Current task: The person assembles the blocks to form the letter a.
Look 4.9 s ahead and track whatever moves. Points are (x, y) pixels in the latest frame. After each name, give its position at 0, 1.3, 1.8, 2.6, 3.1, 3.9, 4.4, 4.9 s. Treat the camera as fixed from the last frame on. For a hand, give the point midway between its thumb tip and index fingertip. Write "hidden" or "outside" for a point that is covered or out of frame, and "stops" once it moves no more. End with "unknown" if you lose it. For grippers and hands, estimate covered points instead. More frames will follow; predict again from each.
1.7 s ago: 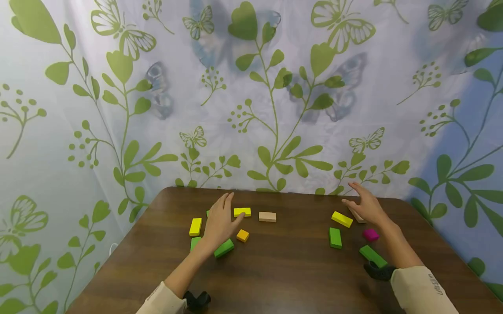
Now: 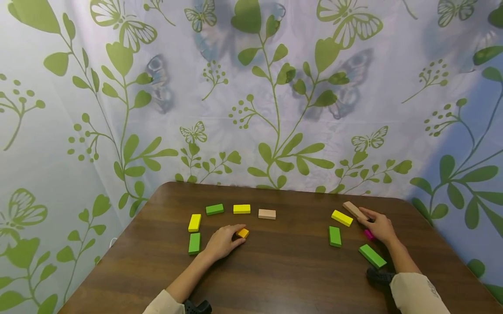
small orange block: (243, 233) (264, 250) (264, 254) (262, 257) (263, 258) (278, 246) (287, 246) (287, 246)
long natural wood block: (355, 211) (309, 217) (301, 232) (293, 243) (293, 243) (288, 230) stops
left hand: (249, 233) (272, 252) (271, 255) (268, 257) (267, 258) (281, 245) (289, 245) (289, 245)
right hand: (364, 213) (317, 221) (308, 236) (298, 249) (295, 243) (289, 226) (290, 225) (291, 230)

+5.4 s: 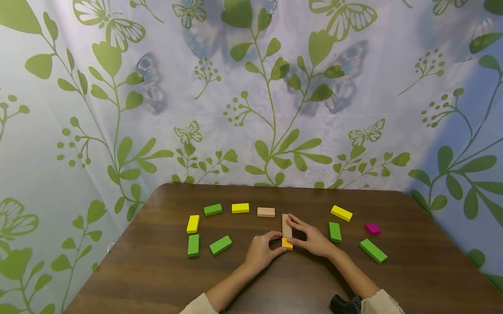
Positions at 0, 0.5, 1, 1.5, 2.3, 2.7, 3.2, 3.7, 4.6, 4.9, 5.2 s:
short natural wood block: (266, 212) (266, 212) (267, 212) (264, 224) (265, 241) (278, 254) (286, 254) stops
left hand: (289, 242) (288, 229) (268, 212) (264, 230) (268, 243) (280, 254) (289, 254) stops

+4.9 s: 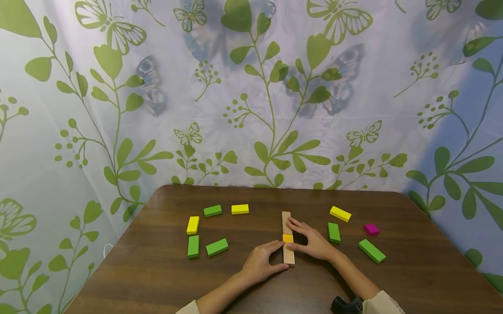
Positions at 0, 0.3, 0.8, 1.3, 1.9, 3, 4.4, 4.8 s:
yellow block: (240, 209) (240, 209) (240, 209) (242, 209) (261, 210) (273, 212) stops
left hand: (291, 255) (291, 254) (261, 217) (242, 209) (260, 208) (272, 209) (212, 210) (212, 211)

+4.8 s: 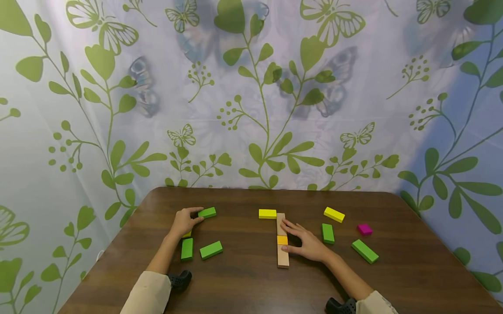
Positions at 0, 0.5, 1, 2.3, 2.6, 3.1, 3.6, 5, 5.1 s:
green block: (207, 213) (224, 208) (248, 213) stops
green block: (211, 250) (211, 250) (211, 250) (211, 250) (211, 250) (211, 250) (214, 255) (267, 243) (267, 243)
left hand: (206, 213) (223, 208) (246, 214) (246, 217) (238, 221) (224, 239) (218, 253) (270, 243) (269, 243)

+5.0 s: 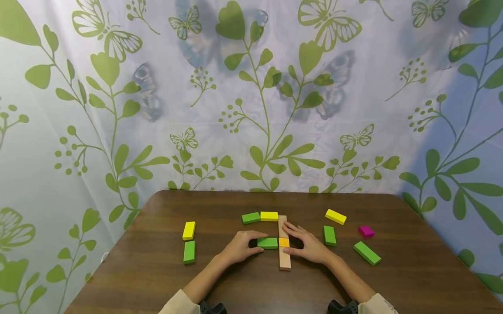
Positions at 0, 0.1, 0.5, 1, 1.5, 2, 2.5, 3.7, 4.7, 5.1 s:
yellow block: (189, 230) (189, 230) (189, 230) (189, 230) (189, 230) (190, 225) (192, 226) (247, 241) stops
left hand: (270, 243) (269, 243) (271, 244) (269, 243) (214, 223) (194, 226) (194, 229) (249, 241) (247, 240) (222, 240)

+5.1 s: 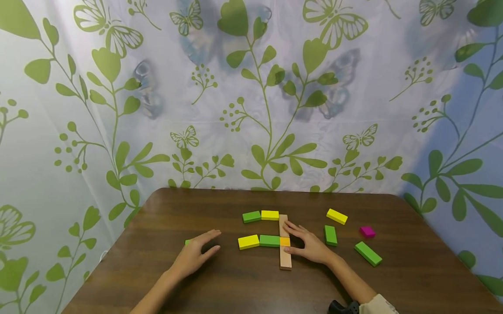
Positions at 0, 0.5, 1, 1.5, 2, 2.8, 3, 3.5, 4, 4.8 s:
green block: (187, 242) (190, 249) (209, 261) (232, 258) stops
left hand: (223, 241) (197, 247) (213, 261) (237, 258) unknown

